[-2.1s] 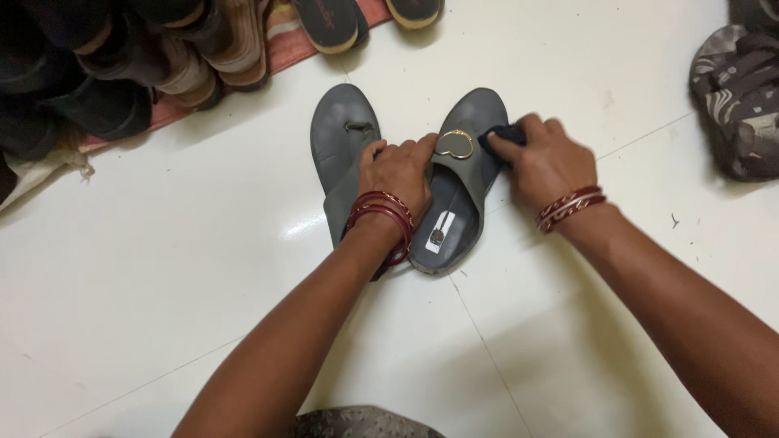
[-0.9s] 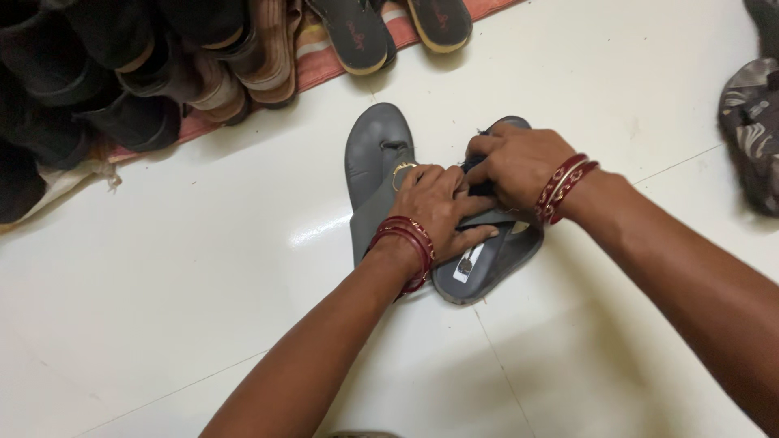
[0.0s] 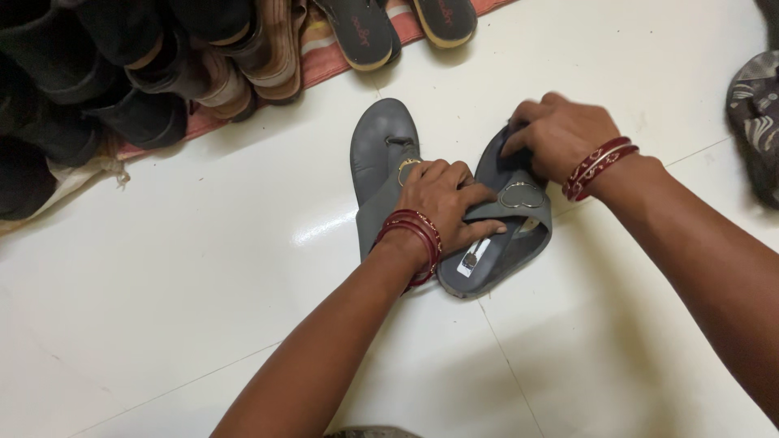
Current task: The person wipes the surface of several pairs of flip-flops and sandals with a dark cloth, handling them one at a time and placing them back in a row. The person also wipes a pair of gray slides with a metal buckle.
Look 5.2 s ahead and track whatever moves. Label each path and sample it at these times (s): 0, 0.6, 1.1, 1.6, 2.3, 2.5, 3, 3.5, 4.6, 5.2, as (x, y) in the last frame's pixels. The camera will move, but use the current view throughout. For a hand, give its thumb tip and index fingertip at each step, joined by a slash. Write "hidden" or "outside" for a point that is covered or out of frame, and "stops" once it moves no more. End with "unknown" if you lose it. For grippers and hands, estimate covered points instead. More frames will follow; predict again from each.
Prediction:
gray sandal with metal buckle: (387, 191) (387, 191) (387, 191) (387, 191) (387, 191) (387, 191) (387, 191) (377, 174) (377, 167) (380, 164)
gray sandal with metal buckle and white label: (502, 213) (498, 197) (501, 201) (506, 199) (511, 189) (524, 190) (496, 186) (482, 182) (452, 192) (452, 192)
dark cloth: (516, 146) (535, 172) (531, 191) (572, 189) (498, 249) (551, 224) (543, 168) (522, 181) (417, 132) (449, 116)
left hand: (500, 234)/(491, 203) (471, 176)/(463, 158) (473, 179)/(471, 169) (468, 182)/(465, 148) (468, 172)/(464, 144) (503, 189)/(484, 144) (456, 253)/(422, 202) (460, 223)/(389, 169) (419, 193)/(414, 177) (419, 190)/(413, 184)
right hand: (534, 163)/(507, 157) (538, 206)/(520, 181) (535, 215)/(520, 205) (578, 192)/(564, 164) (515, 279)/(483, 248) (561, 230)/(542, 186) (523, 160)/(545, 136) (495, 193)/(522, 152) (411, 151)/(407, 130) (444, 133)/(442, 115)

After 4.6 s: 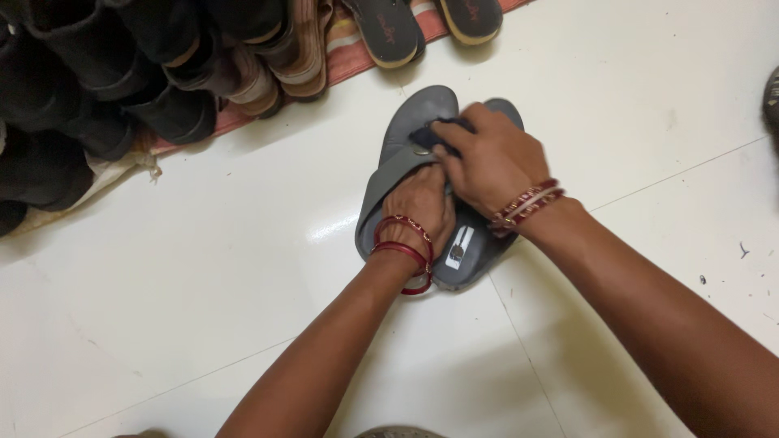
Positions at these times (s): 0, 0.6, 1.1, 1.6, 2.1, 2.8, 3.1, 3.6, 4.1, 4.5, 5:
gray sandal with metal buckle: (404, 168) (407, 165) (404, 167) (416, 177) (420, 176) (417, 164) (421, 170) (428, 179) (434, 176) (433, 168) (488, 127)
gray sandal with metal buckle and white label: (480, 217) (480, 217) (480, 217) (480, 217) (480, 217) (480, 217) (505, 197) (493, 189) (493, 167) (497, 150) (594, 108)
dark cloth: (446, 134) (477, 118) (541, 148) (428, 119) (501, 94) (640, 168) stops
left hand: (446, 194)/(441, 178) (446, 190)/(440, 185) (448, 191)/(443, 179) (463, 210)/(462, 194) (460, 207)/(458, 194) (463, 195)/(450, 177) (466, 196)/(448, 174) (403, 186)/(388, 178) (410, 186)/(398, 176) (431, 187)/(398, 172) (483, 141)/(432, 122)
right hand: (439, 153)/(435, 132) (472, 135)/(470, 117) (543, 127)/(548, 122) (434, 132)/(427, 121) (505, 100)/(501, 86) (518, 186)/(538, 166) (470, 236)/(485, 211) (456, 224)/(480, 204) (466, 184)/(489, 182) (463, 165)/(486, 170) (533, 114)/(562, 123)

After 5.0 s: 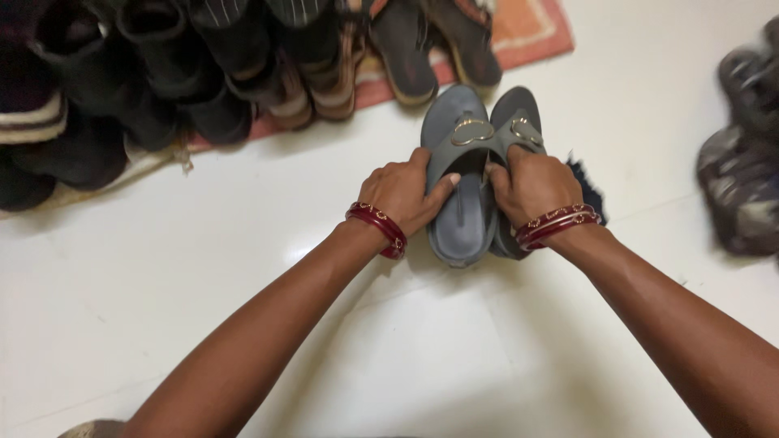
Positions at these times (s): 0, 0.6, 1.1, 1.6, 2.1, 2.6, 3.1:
gray sandal with metal buckle: (459, 170) outside outside outside outside outside outside
gray sandal with metal buckle and white label: (517, 161) outside outside outside outside outside outside
left hand: (455, 179)/(422, 165) outside outside outside (392, 1)/outside outside (570, 29)/(576, 11)
right hand: (490, 166)/(510, 174) outside outside outside outside outside outside

